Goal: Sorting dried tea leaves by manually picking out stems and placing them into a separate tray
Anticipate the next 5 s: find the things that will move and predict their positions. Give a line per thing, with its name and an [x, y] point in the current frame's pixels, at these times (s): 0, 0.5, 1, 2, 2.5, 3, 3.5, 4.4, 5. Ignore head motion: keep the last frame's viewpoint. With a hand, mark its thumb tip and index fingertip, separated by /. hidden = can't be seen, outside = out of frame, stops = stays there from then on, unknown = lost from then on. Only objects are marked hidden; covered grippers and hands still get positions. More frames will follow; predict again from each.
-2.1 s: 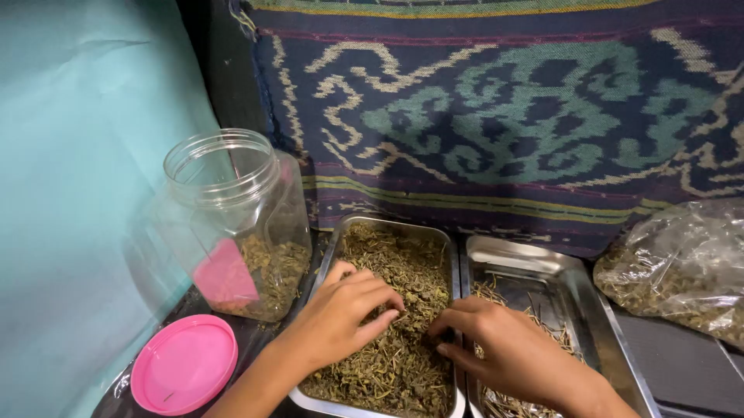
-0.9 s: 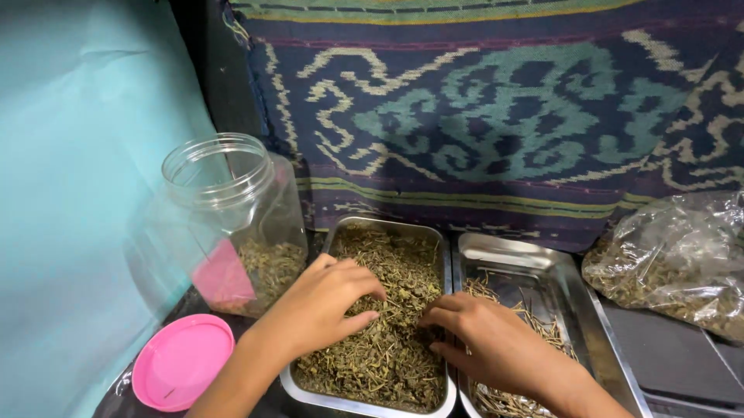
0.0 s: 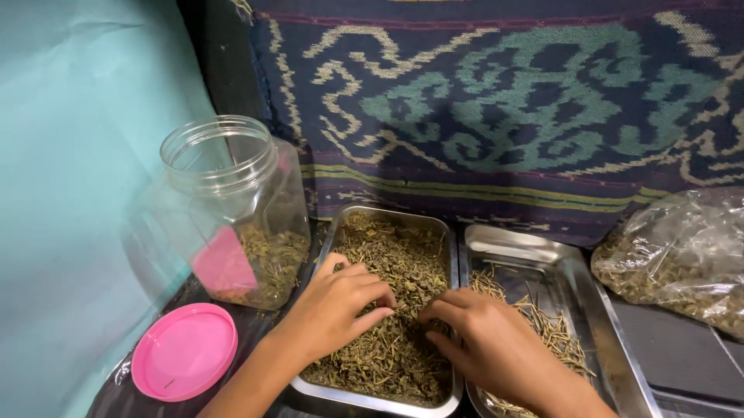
thin dried tea stem: hidden [423, 354] [430, 360] [500, 351] hidden hidden hidden hidden hidden
left hand: [394, 315]/[386, 310] [403, 354]/[404, 352] [400, 358]/[400, 339] [383, 337]/[379, 336] [378, 329]/[378, 332] [380, 333]/[378, 332] [382, 334]/[378, 319] [402, 324]/[398, 318] [412, 331]/[412, 324]
right hand: [429, 335]/[421, 324] [430, 371]/[429, 346] [444, 366]/[438, 352] [510, 355]/[500, 351] [452, 360]/[449, 348] [425, 333]/[422, 323] [432, 331]/[429, 326] [416, 333]/[415, 308] [423, 328]/[420, 313]

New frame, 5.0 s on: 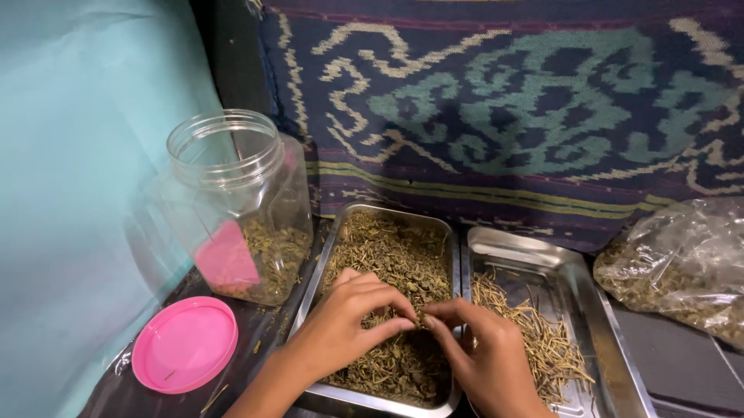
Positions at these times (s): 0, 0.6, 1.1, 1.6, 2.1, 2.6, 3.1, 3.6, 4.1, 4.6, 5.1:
small dried tea leaf: [420, 322] [417, 321] [416, 313] [335, 207] hidden hidden hidden hidden hidden hidden hidden
left hand: [413, 329]/[413, 322] [416, 329]/[412, 311] [412, 315]/[408, 307] [324, 206]/[327, 202] [297, 186]/[326, 189] [379, 280]/[392, 280] [396, 311]/[360, 327] [397, 302]/[395, 295] [408, 317]/[413, 294] [401, 308]/[397, 300] [416, 313]/[409, 305]
right hand: [424, 326]/[421, 311] [426, 325]/[416, 316] [424, 324]/[417, 319] [414, 329]/[411, 323] [412, 335]/[408, 335] [419, 328]/[417, 325] [416, 330]/[412, 328] [423, 326]/[415, 319] [445, 310]/[440, 302] [438, 315]/[431, 306] [428, 321]/[424, 310]

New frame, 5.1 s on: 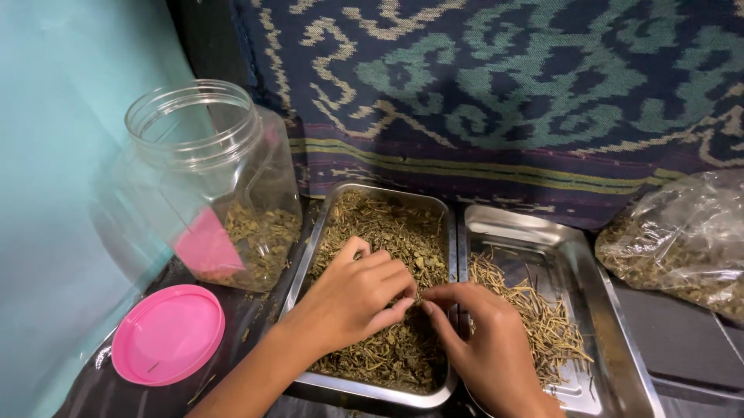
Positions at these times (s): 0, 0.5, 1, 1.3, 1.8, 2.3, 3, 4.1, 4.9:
thin dried tea stem: [418, 300] [424, 298] [489, 261] hidden hidden hidden hidden hidden hidden
thin dried tea stem: hidden hidden hidden hidden hidden hidden [416, 288] [472, 273] hidden
left hand: [413, 300]/[405, 292] [411, 301]/[403, 295] [412, 290]/[404, 288] [423, 300]/[414, 289] [404, 312]/[408, 278] [390, 274]/[389, 260] [414, 294]/[413, 278] [412, 290]/[420, 283] [426, 301]/[428, 288]
right hand: [425, 308]/[421, 297] [432, 304]/[432, 287] [494, 268]/[492, 263] [432, 308]/[425, 290] [495, 288]/[489, 273] [430, 294]/[422, 267] [420, 297]/[419, 284] [478, 288]/[471, 264] [454, 303]/[449, 282]

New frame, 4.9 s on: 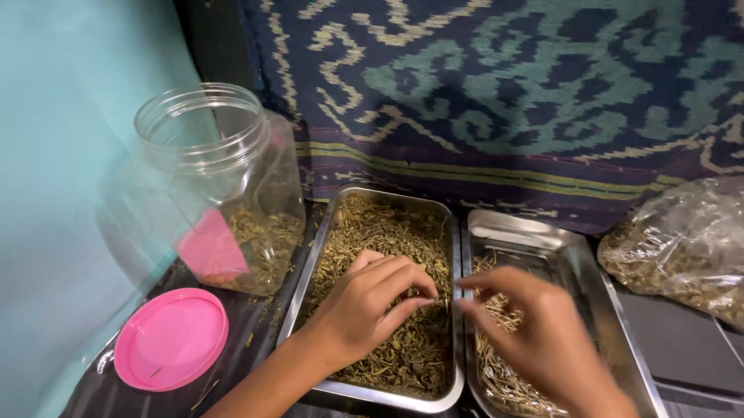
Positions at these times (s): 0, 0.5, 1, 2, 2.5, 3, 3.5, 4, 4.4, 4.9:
thin dried tea stem: [442, 301] [460, 290] hidden hidden hidden hidden hidden hidden hidden hidden
thin dried tea stem: hidden hidden hidden hidden hidden hidden [419, 303] [467, 279] hidden hidden
left hand: [432, 305]/[434, 292] [411, 278]/[420, 264] [375, 306]/[370, 288] [415, 310]/[415, 299] [380, 299]/[372, 283] [382, 296]/[380, 291] [411, 308]/[403, 301] [408, 292]/[411, 278] [379, 254]/[390, 246] [380, 255]/[387, 248]
right hand: [460, 308]/[455, 286] [467, 307]/[461, 289] [521, 301]/[502, 278] [426, 311]/[426, 296] [518, 272]/[503, 252] [470, 292]/[462, 276] [424, 317]/[421, 300] [484, 290]/[475, 278] [546, 273]/[545, 252] [410, 381]/[379, 295]

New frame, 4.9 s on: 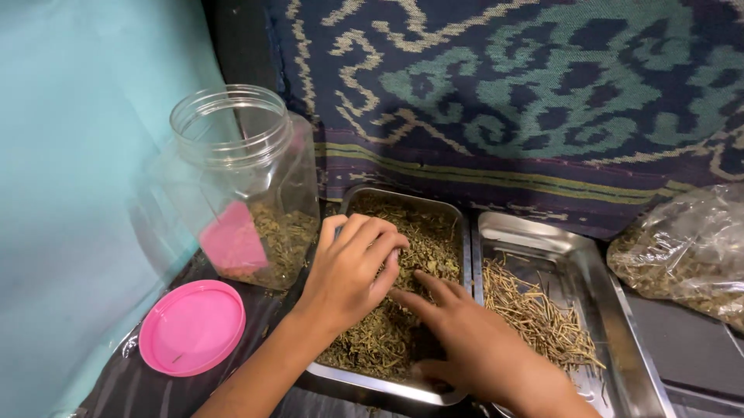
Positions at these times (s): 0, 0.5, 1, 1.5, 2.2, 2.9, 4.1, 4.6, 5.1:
left hand: [395, 251]/[401, 245] [385, 243]/[393, 242] [380, 240]/[388, 232] [390, 249]/[398, 240] [407, 268]/[416, 260] [389, 304]/[390, 296] [261, 124]/[272, 115] [405, 259]/[408, 245] [409, 263]/[403, 259]
right hand: [420, 376]/[390, 292] [409, 318]/[396, 284] [445, 338]/[404, 265] [432, 322]/[386, 272] [450, 291]/[450, 296] [446, 322]/[446, 320] [433, 332]/[437, 330] stops

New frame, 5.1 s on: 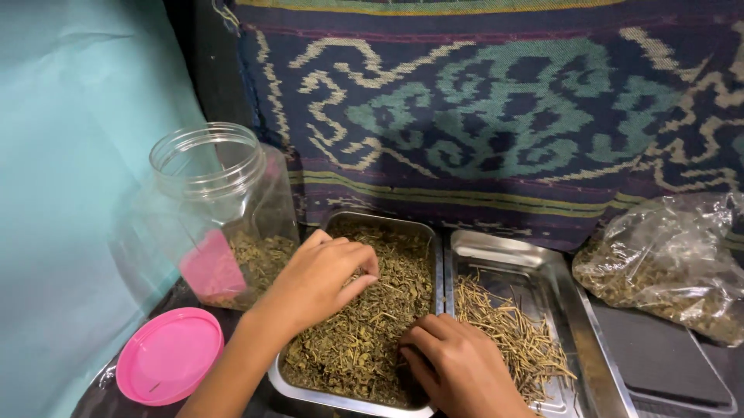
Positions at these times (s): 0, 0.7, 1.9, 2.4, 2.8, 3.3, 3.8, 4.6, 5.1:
dark dried tea leaf: hidden hidden hidden hidden hidden hidden hidden [398, 271] [220, 141]
left hand: [376, 281]/[370, 277] [247, 145]/[250, 149] [388, 258]/[382, 254] [246, 131]/[246, 134] [262, 155]/[271, 154] [374, 260]/[384, 248] [396, 284]/[405, 274] [399, 276]/[394, 275] [207, 140]/[215, 139]

